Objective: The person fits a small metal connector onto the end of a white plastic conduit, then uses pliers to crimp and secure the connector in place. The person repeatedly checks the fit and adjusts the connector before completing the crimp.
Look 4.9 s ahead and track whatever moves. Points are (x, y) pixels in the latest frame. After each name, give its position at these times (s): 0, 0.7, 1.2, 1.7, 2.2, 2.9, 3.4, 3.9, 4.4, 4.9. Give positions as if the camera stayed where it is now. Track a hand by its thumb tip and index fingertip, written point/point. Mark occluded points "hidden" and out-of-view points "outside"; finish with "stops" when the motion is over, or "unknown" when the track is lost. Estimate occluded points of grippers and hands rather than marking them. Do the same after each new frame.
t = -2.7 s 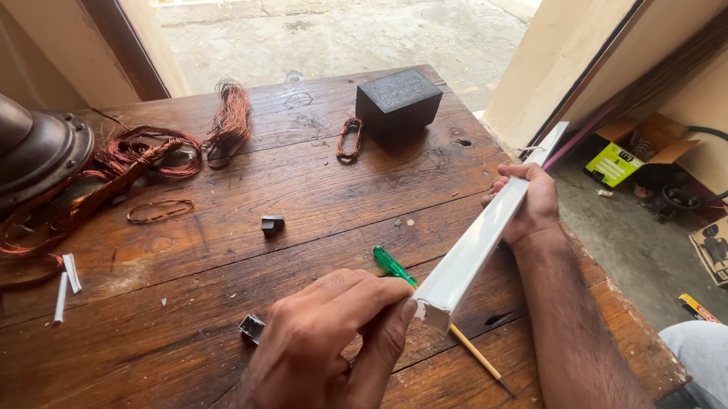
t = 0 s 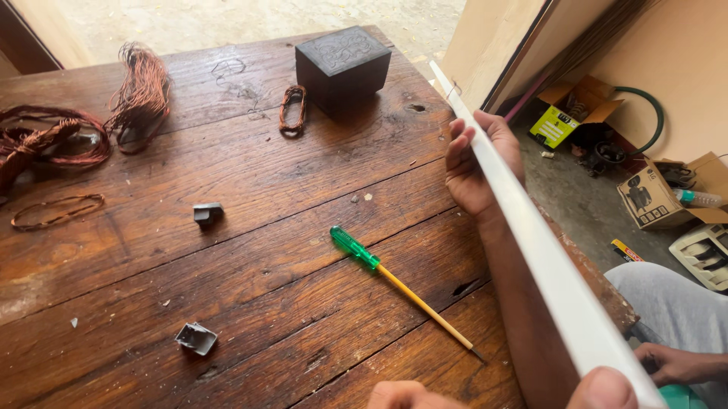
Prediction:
long white plastic conduit: (512, 204) (488, 191) (484, 187) (475, 187) (473, 189) (488, 192) (490, 186) (488, 145) (448, 159) (449, 170)
left hand: (581, 399)/(570, 364) (481, 353)/(492, 320) (496, 375)/(499, 356) (472, 354)/(467, 317) (472, 360)/(452, 342) (477, 355)/(460, 344) (493, 379)/(481, 377) (449, 355)/(413, 298) (454, 375)/(419, 290) (460, 274)/(415, 226)
right hand: (481, 111)/(456, 115) (480, 115)/(461, 124) (474, 112)/(458, 123) (475, 115)/(459, 124) (476, 114)/(462, 121) (484, 108)/(464, 114) (485, 110)/(465, 113) (507, 97)/(479, 114) (448, 103)/(441, 92) (459, 95)/(416, 110)

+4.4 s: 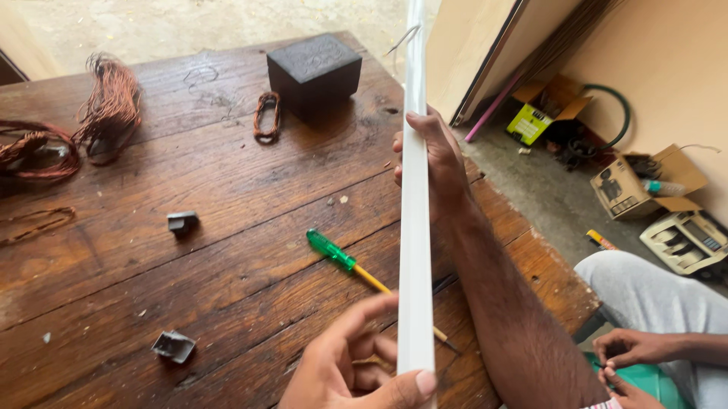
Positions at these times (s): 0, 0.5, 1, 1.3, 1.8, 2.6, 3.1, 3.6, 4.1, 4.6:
long white plastic conduit: (415, 170) (415, 182) (429, 166) (427, 159) (433, 155) (449, 153) (452, 147) (453, 152) (450, 149) (445, 151)
left hand: (422, 377)/(391, 296) (418, 290)/(383, 240) (422, 236)/(385, 217) (415, 230)/(384, 220) (422, 226)/(402, 219) (471, 226)/(444, 215) (472, 220)/(448, 211) (463, 218)/(452, 213) (460, 215)/(450, 210) (475, 242)/(449, 218)
right hand: (414, 116)/(409, 103) (424, 107)/(386, 119) (435, 104)/(403, 120) (434, 105)/(407, 104) (437, 102)/(406, 109) (449, 94)/(415, 100) (447, 89)/(414, 97) stops

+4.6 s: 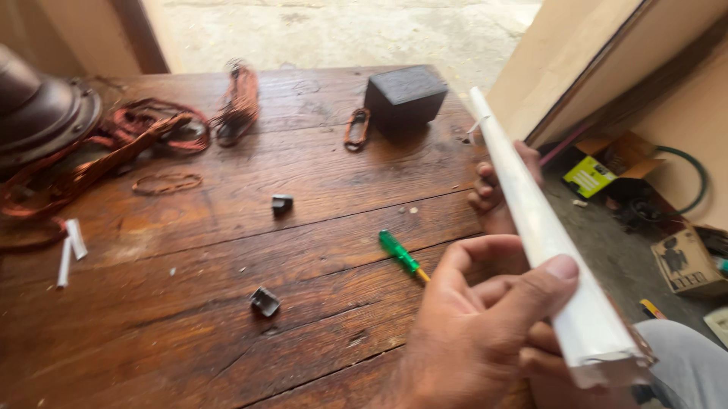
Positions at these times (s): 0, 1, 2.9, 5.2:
long white plastic conduit: (520, 193) (472, 161) (423, 164) (522, 163)
left hand: (557, 266)/(523, 249) (315, 277)/(325, 265) (231, 263)/(226, 230) unknown
right hand: (521, 138)/(488, 139) (484, 148)/(486, 140) (501, 151)/(487, 145) (429, 193)/(439, 182)

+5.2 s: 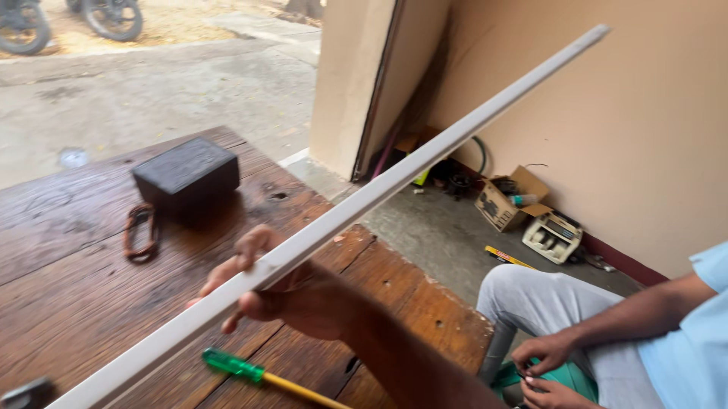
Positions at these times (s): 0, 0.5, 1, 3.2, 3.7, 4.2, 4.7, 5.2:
long white plastic conduit: (330, 224) (329, 221) (291, 224) (362, 291) (349, 296) (331, 310) (354, 306) (351, 310)
right hand: (246, 298)/(257, 276) (246, 291)/(249, 272) (271, 261)/(245, 222) (296, 396)/(246, 353) (291, 393)/(248, 348) (297, 396)/(242, 349) (299, 398)/(240, 351) (297, 401)/(231, 356)

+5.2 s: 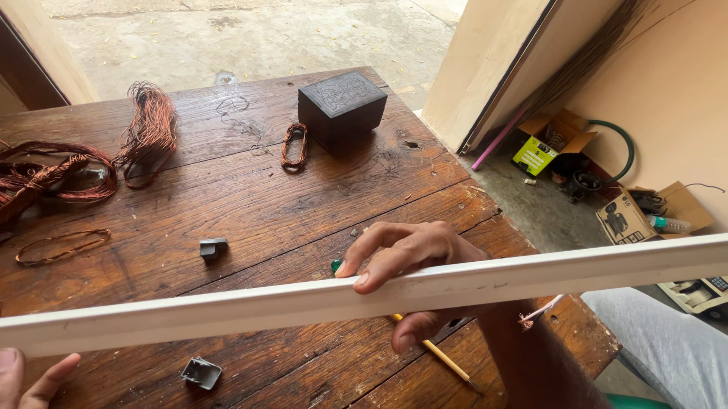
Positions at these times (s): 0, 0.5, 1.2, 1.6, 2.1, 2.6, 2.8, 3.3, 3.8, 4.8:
long white plastic conduit: (455, 285) (388, 268) (295, 237) (302, 239) (389, 249) (489, 224) (486, 230) (491, 232) (485, 238) (496, 226)
left hand: (68, 347)/(38, 345) outside (2, 342)/(38, 329) (23, 393)/(50, 350) outside (575, 393)/(569, 371) (568, 399)/(560, 365) (561, 391)/(571, 365) (534, 384)/(543, 359) (498, 353)/(493, 324)
right hand: (412, 352)/(361, 288) (423, 303)/(373, 251) (425, 191)/(405, 188) (427, 182)/(406, 172) (440, 168)/(417, 162) (477, 153)/(441, 154) (478, 156)/(443, 156) (478, 155)/(443, 155) (476, 153)/(441, 155) (526, 146)/(491, 142)

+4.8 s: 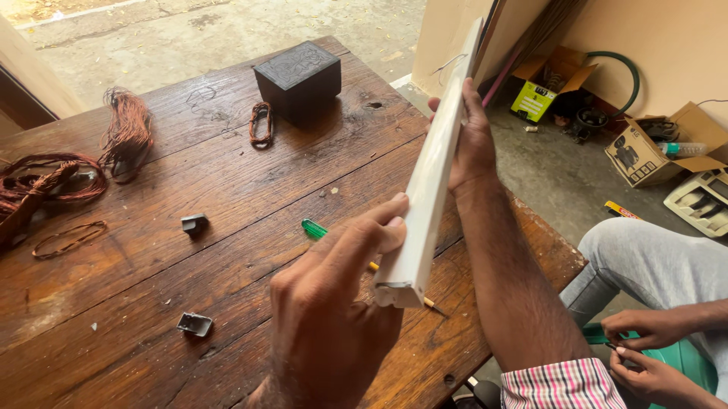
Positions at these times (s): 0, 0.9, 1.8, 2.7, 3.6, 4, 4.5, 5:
long white plastic conduit: (438, 159) (448, 167) (414, 153) (226, 140) (166, 114) (172, 122) (183, 115) (205, 111)
left hand: (411, 253)/(400, 228) (434, 262)/(430, 247) (407, 239)/(366, 186) (268, 148)/(216, 95) (158, 108)/(93, 95) (166, 112)/(131, 110) (173, 119)/(114, 103) (181, 125)/(125, 105)
right hand: (473, 82)/(448, 86) (464, 86)/(444, 91) (428, 94)/(412, 112) (250, 124)/(203, 83) (174, 82)/(136, 49) (167, 80)/(127, 48) (193, 76)/(166, 36) (244, 90)/(201, 47)

